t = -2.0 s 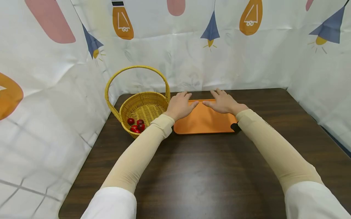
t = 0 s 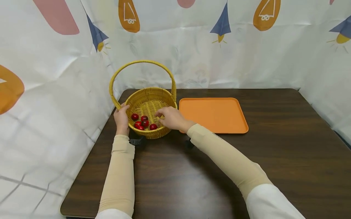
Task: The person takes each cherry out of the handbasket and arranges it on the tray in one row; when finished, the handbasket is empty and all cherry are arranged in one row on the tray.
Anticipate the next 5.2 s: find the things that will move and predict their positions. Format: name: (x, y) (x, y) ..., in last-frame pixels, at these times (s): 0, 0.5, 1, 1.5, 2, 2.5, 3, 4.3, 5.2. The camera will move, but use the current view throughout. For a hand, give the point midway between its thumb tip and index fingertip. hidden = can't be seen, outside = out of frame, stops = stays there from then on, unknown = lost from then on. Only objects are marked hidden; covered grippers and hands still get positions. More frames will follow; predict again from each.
red cherry: (153, 127) (152, 127) (152, 127) (154, 119) (170, 108) (183, 112) (186, 114) (184, 115) (184, 116)
right hand: (150, 119) (144, 127) (144, 128) (145, 120) (161, 109) (176, 111) (179, 114) (179, 115) (168, 106)

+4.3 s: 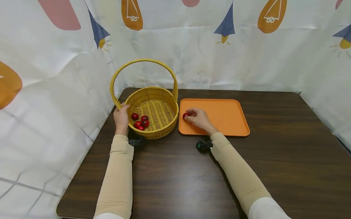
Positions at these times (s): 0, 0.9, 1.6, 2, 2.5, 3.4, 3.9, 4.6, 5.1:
red cherry: (145, 123) (145, 123) (145, 123) (145, 124) (146, 125) (150, 114) (174, 98) (199, 105) (197, 113)
right hand: (180, 115) (170, 107) (140, 121) (139, 124) (140, 128) (140, 115) (165, 97) (192, 104) (190, 112)

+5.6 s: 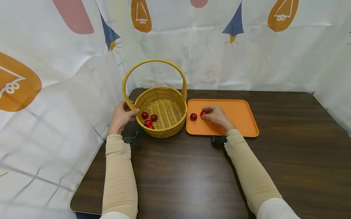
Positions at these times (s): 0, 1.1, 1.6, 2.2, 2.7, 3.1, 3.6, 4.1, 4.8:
right hand: (197, 113) (193, 101) (176, 110) (158, 117) (147, 124) (147, 126) (146, 129) stops

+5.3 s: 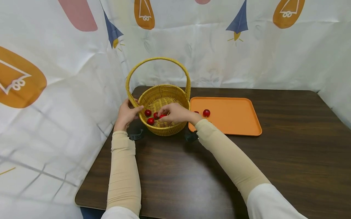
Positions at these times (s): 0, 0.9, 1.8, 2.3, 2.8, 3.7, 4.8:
red cherry: (163, 116) (193, 110) (210, 107) (211, 108) (217, 111) (215, 113) hidden
right hand: (153, 120) (184, 112) (203, 108) (205, 108) (211, 112) (209, 114) (181, 103)

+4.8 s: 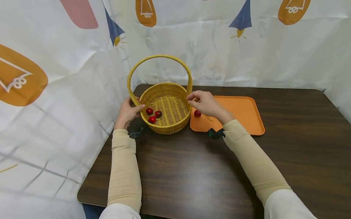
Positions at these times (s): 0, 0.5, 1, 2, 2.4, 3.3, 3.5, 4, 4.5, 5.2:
dark red cherry: (158, 114) (158, 114) (158, 114) (166, 115) (177, 105) (218, 106) (224, 106) (230, 111) (228, 114) (229, 114)
right hand: (182, 102) (159, 115) (152, 114) (157, 118) (169, 108) (211, 105) (217, 106) (223, 111) stops

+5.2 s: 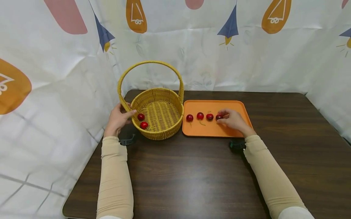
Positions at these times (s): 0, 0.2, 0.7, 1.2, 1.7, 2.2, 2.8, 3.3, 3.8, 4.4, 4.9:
red cherry: (144, 125) (144, 125) (144, 125) (144, 125) (144, 125) (144, 125) (144, 126) (144, 126) (147, 126) (159, 115) (179, 106)
right hand: (213, 117) (216, 113) (199, 109) (158, 117) (145, 125) (140, 125) (138, 129) (136, 128) (138, 128) (150, 115) (172, 106)

